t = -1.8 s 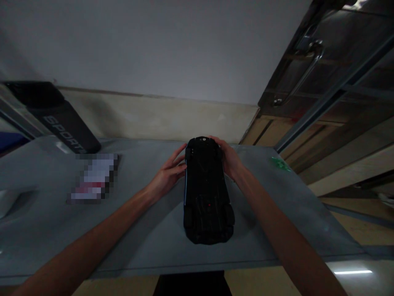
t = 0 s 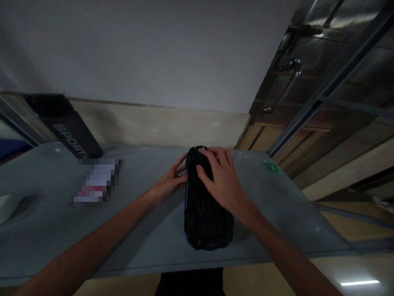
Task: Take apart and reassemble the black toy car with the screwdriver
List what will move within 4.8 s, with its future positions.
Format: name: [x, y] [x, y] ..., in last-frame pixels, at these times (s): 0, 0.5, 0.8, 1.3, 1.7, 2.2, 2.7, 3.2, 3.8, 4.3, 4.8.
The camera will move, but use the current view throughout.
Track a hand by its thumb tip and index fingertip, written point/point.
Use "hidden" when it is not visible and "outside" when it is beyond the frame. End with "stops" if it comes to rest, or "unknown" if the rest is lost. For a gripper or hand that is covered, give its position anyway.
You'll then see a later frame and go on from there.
black toy car chassis: [207, 199] [206, 197] [216, 195] [240, 188] [241, 190] stops
blue toy car body shell: hidden hidden [196, 202] [200, 198] [198, 199] [198, 199] [199, 195] stops
right hand: [198, 165]/[195, 152] [190, 189]/[189, 173] [207, 176]/[207, 167] [242, 169]/[232, 169] [249, 175]/[237, 175] [248, 180]/[238, 177] [241, 177]/[237, 175] [240, 178]/[238, 175] [240, 176]/[236, 172] [241, 182]/[238, 174] [240, 180]/[236, 172]

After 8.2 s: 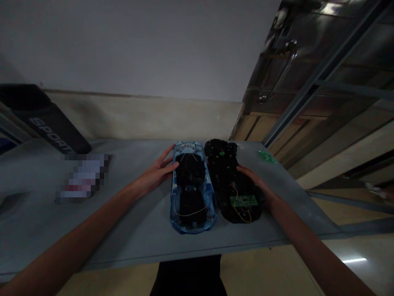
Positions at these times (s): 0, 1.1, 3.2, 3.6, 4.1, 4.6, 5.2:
black toy car chassis: [231, 181] [231, 181] [232, 182] [231, 181] [232, 182] [239, 184] [248, 188]

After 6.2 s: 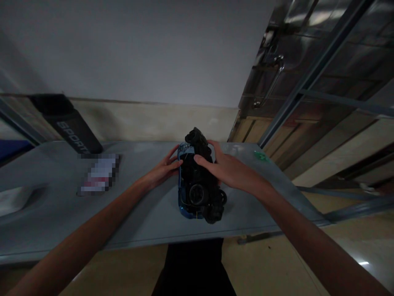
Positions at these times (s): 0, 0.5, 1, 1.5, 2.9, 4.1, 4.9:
black toy car chassis: [204, 178] [200, 179] [197, 182] stops
right hand: [192, 156]/[204, 144] [180, 162]/[194, 155] [193, 150]/[199, 151] [208, 166]/[209, 169] [204, 168]/[207, 169] [243, 176]/[242, 177] [222, 171]/[221, 174]

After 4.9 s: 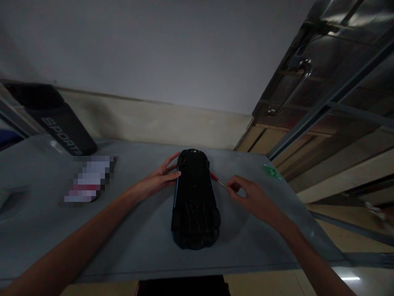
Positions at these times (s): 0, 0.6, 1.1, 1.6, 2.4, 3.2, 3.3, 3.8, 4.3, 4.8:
red-handled screwdriver: [217, 179] hidden hidden [216, 178] [213, 170] [218, 167] [218, 167] [217, 166] [218, 166] [220, 170]
left hand: [182, 172]/[182, 153] [181, 175]/[183, 152] [182, 173]/[182, 152] [184, 181]/[183, 152] [182, 181]/[182, 152] stops
right hand: [228, 189]/[227, 192] [182, 182]/[181, 186] [184, 175]/[183, 178] [216, 174]/[217, 177] [215, 178]/[207, 172] [217, 170]/[214, 162] [217, 170]/[214, 162] [215, 169]/[210, 164] [216, 168]/[212, 162] [216, 170]/[214, 165]

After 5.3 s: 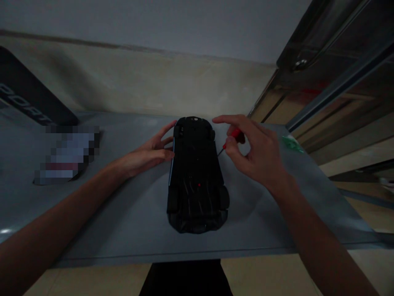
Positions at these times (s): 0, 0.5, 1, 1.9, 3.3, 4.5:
red-handled screwdriver: [230, 138] [232, 139] [233, 138] [235, 139] [234, 140] [202, 143]
right hand: [220, 137]/[210, 128] [219, 136]/[211, 132] [220, 136]/[209, 129] [223, 137]/[210, 120] [218, 137]/[210, 131] [191, 144]/[193, 148]

